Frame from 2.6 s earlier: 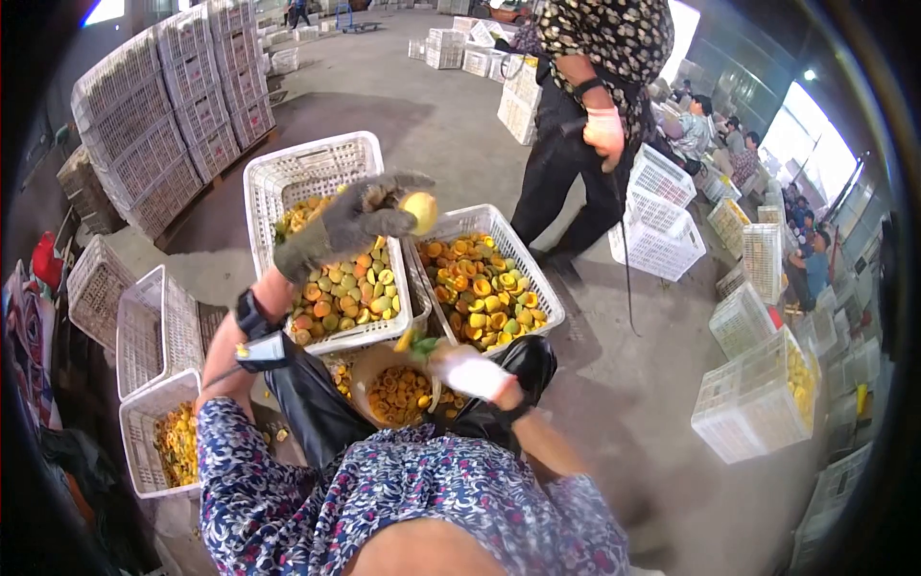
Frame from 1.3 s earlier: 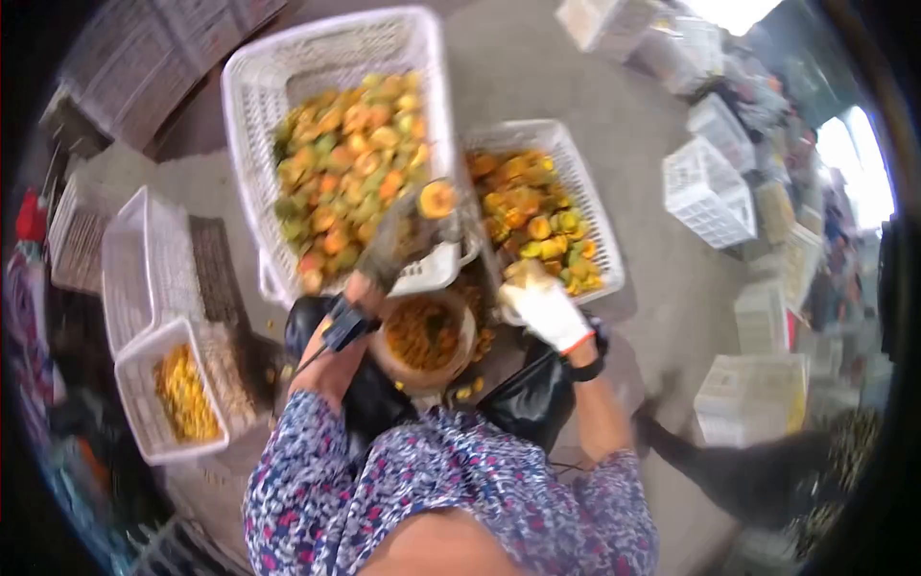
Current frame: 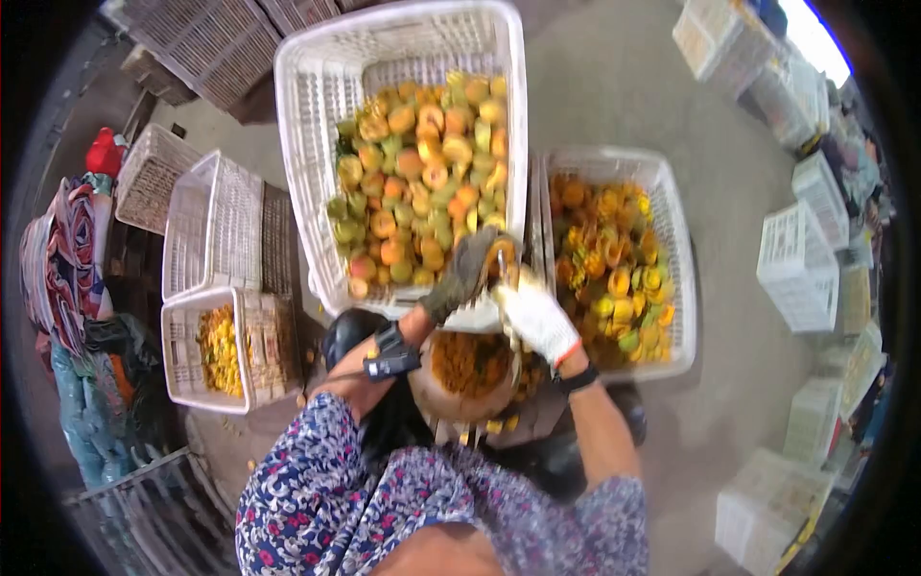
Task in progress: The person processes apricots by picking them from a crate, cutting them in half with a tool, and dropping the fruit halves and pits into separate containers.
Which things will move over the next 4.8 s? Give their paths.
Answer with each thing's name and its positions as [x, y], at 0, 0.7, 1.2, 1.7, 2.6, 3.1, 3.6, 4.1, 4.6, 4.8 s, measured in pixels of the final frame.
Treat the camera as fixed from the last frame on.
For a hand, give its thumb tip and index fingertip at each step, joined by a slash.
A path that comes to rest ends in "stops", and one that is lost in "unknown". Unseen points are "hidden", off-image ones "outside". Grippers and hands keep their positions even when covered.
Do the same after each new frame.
metal loop pitting tool: [504, 274] [489, 292] [483, 312] [483, 347] [512, 267] [508, 272] [492, 298] [478, 316] [485, 346] [488, 346]
yellow apricot half: [499, 255] [488, 271] [486, 291] [481, 239] hidden hidden hidden hidden hidden hidden
yellow-orange apricot half: hidden hidden hidden hidden [493, 246] [497, 256] [497, 276] [483, 297] [522, 199] hidden
left hand: [497, 259]/[504, 238] [479, 227]/[500, 260] [495, 254]/[502, 289] [486, 234]/[492, 218] [492, 252]/[493, 230] [497, 272]/[499, 233] [487, 258]/[507, 265] [487, 265]/[501, 295] [443, 181]/[467, 173] [464, 233]/[452, 222]
right hand: [501, 292]/[501, 293] [480, 305]/[484, 310] [467, 326]/[483, 346] [480, 365]/[487, 361] [504, 292]/[515, 281] [497, 294]/[506, 280] [493, 316]/[495, 317] [473, 334]/[483, 348] [491, 369]/[493, 364] [490, 370]/[493, 362]

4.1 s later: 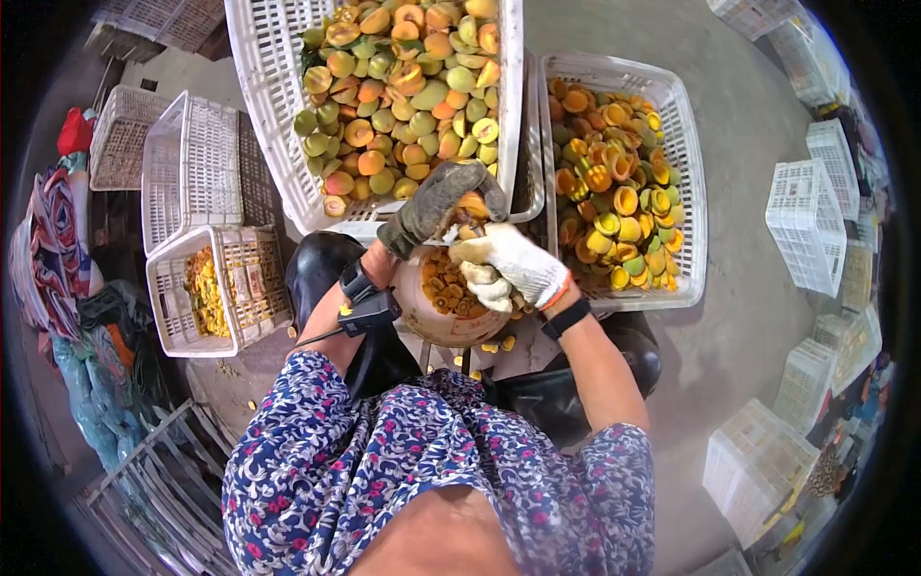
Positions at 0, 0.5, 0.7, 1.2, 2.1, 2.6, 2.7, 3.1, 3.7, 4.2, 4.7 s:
metal loop pitting tool: [465, 230] [476, 264] [479, 264] [486, 211] [487, 191] [484, 197] [483, 198] [482, 207] [469, 284] [476, 258] [512, 187]
yellow-orange apricot half: [471, 207] [515, 93] hidden hidden hidden hidden hidden hidden hidden hidden hidden
orange apricot half: hidden [456, 187] [456, 187] [456, 187] [478, 173] [488, 177] [489, 179] [486, 190] [428, 164] hidden hidden
yellow apricot half: hidden hidden hidden hidden hidden hidden hidden hidden [463, 187] [471, 182] [480, 176]
left hand: [474, 170]/[492, 205] [416, 73]/[447, 65] [451, 139]/[437, 127] [455, 154]/[438, 140] [447, 147]/[490, 154] [467, 171]/[494, 162] [468, 176]/[494, 164] [468, 162]/[496, 174] [407, 138]/[431, 140] [467, 190]/[457, 167] [483, 191]/[481, 150]
right hand: [459, 251]/[472, 268] [483, 291]/[485, 284] [481, 292]/[485, 283] [482, 238]/[487, 242] [477, 224]/[492, 204] [476, 225]/[475, 222] [471, 232]/[473, 232] [473, 234]/[476, 242] [471, 297]/[470, 295] [480, 278]/[478, 269] [500, 217]/[507, 210]

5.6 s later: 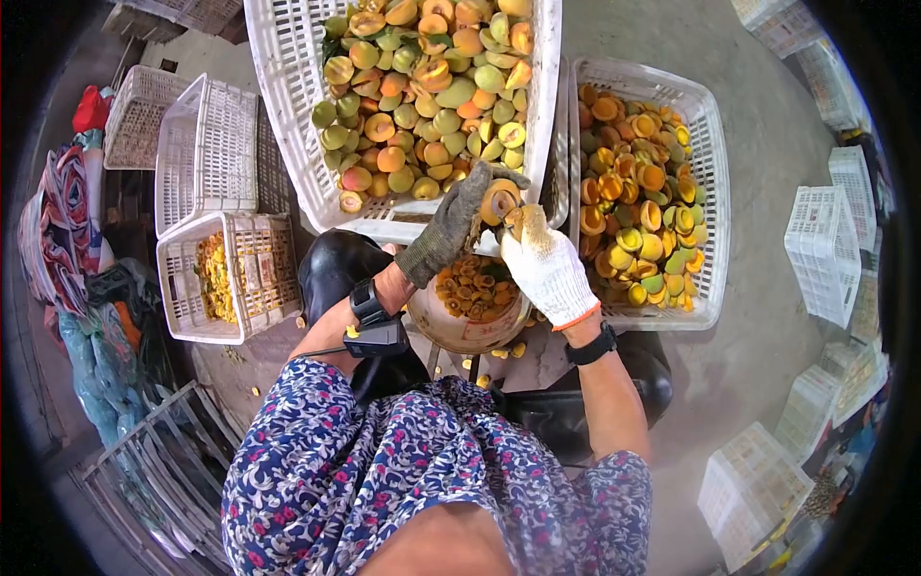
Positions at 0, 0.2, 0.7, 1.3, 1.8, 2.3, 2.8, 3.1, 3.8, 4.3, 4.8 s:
metal loop pitting tool: [509, 215] [506, 220] [512, 232] [480, 257] [492, 282] [532, 215] [502, 192] [512, 193] [509, 195] [475, 233] [466, 272]
yellow apricot half: [499, 202] [499, 208] [504, 213] [484, 242] [502, 130] hidden hidden hidden hidden hidden hidden
orange apricot half: hidden hidden hidden hidden hidden [478, 124] [493, 170] [500, 179] [501, 181] [477, 212] [437, 285]
left hand: [488, 173]/[521, 182] [484, 179]/[515, 195] [499, 193]/[521, 193] [487, 196]/[505, 238] [453, 93]/[474, 81] [485, 126]/[483, 118] [471, 132]/[518, 151] [481, 139]/[523, 161] [479, 139]/[523, 159] [475, 169]/[492, 214] [425, 129]/[442, 145]
right hand: [510, 248]/[509, 244] [509, 253]/[509, 251] [505, 254]/[505, 260] [474, 281]/[488, 297] [495, 304]/[498, 301] [522, 232]/[523, 231] [498, 225]/[508, 204] [506, 219]/[518, 201] [499, 224]/[499, 226] [462, 253]/[476, 273] [472, 294]/[478, 303]

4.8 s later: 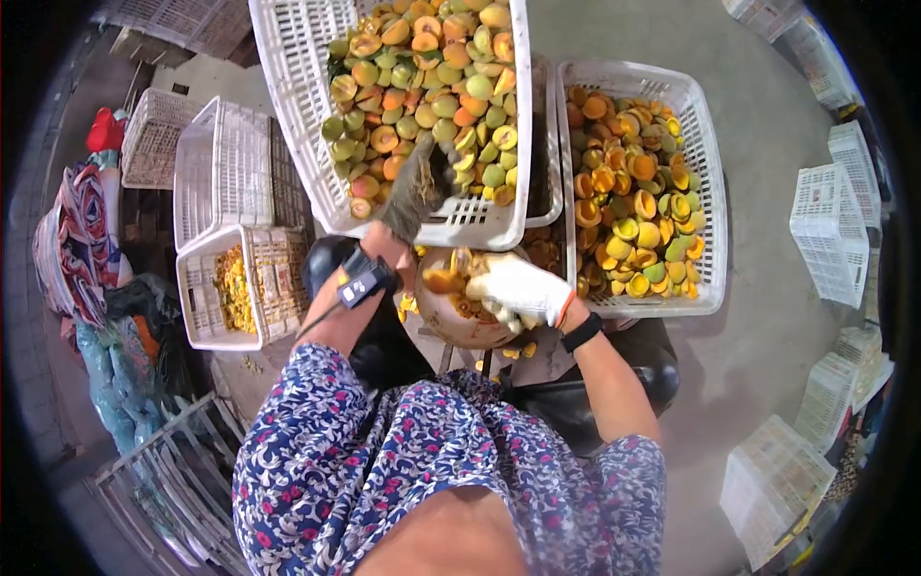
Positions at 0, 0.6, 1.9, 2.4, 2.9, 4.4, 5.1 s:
metal loop pitting tool: [468, 266] [549, 217] [602, 216] [585, 200] [612, 200] [518, 208] [493, 256]
orange apricot half: [440, 279] hidden [502, 280] [466, 290] [522, 263] hidden hidden
orange apricot half: hidden hidden hidden hidden hidden [509, 193] [486, 239]
left hand: [425, 137]/[441, 151] [461, 272]/[466, 258] [487, 265]/[500, 250] [469, 288]/[481, 274] [510, 255]/[521, 231] [504, 201]/[513, 170] [482, 195]/[506, 238]
right hand: [474, 287]/[481, 295] [546, 231]/[547, 239] [585, 233]/[583, 245] [575, 223]/[574, 239] [614, 203]/[605, 208] [507, 229]/[516, 223] [491, 288]/[507, 298]

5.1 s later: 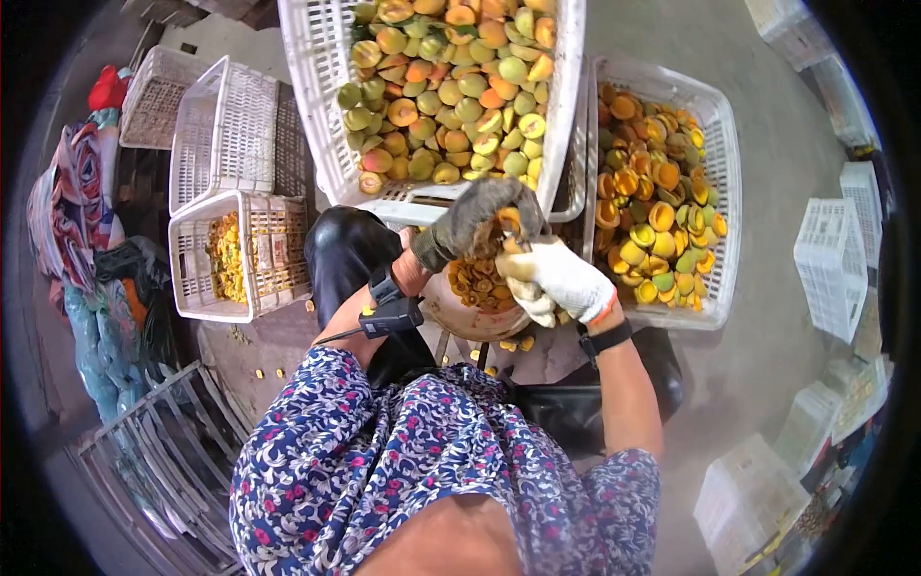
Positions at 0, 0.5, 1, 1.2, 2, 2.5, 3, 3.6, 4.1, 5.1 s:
metal loop pitting tool: [509, 242] [518, 258] [527, 251] [527, 240] [524, 195] [523, 209] [511, 225] [514, 265] [521, 250] [560, 169]
orange apricot half: [507, 223] [672, 149] hidden hidden hidden hidden hidden hidden hidden hidden
yellow-green apricot half: hidden hidden hidden hidden [519, 182] [514, 195] [507, 202] [592, 126] hidden hidden
left hand: [507, 178]/[525, 225] [491, 111]/[496, 81] [368, 120]/[367, 116] [381, 131]/[377, 116] [505, 161]/[538, 161] [514, 171]/[536, 184] [504, 154]/[525, 200] [493, 83]/[516, 74] [409, 117]/[409, 107] [539, 149]/[541, 122]
right hand: [505, 275]/[520, 286] [514, 277]/[521, 280] [529, 273]/[534, 271] [528, 266]/[534, 258] [519, 226]/[526, 205] [512, 237]/[519, 243] [502, 242]/[512, 252] [516, 288]/[522, 288] [522, 277]/[526, 269] [542, 199]/[556, 190]

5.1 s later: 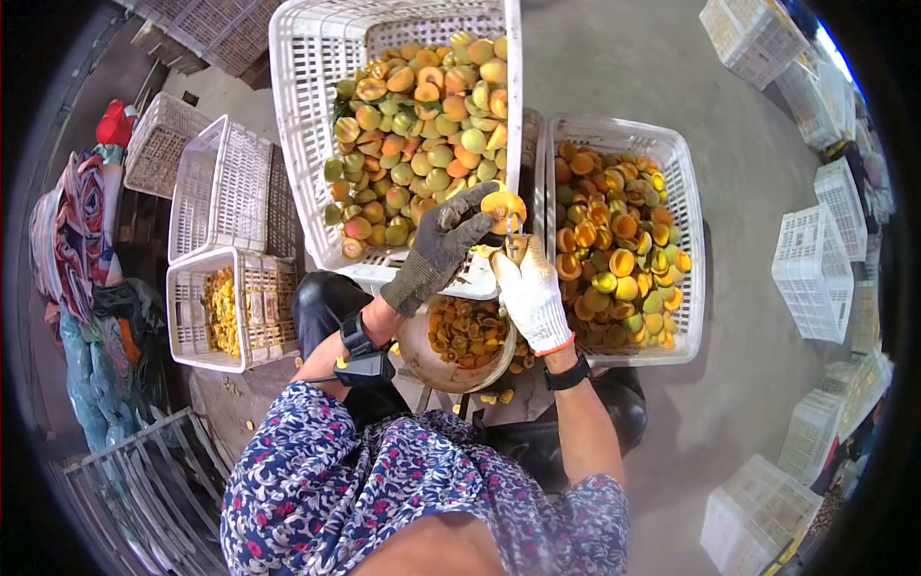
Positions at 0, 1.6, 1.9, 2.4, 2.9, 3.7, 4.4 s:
metal loop pitting tool: [514, 232] [478, 347] [485, 316] [519, 318] [503, 295] [496, 231] [479, 237]
yellow-orange apricot half: [502, 210] [453, 252] [530, 171] hidden hidden hidden hidden
left hand: [489, 217]/[494, 190] [433, 217]/[461, 231] [470, 145]/[476, 124] [423, 76]/[404, 73] [449, 213]/[429, 185] [463, 233]/[480, 187] [452, 212]/[480, 201]
right hand: [497, 261]/[511, 252] [475, 366]/[479, 361] [489, 347]/[496, 338] [513, 333]/[523, 330] [500, 316]/[508, 314] [486, 251]/[496, 244] [474, 271]/[476, 257]

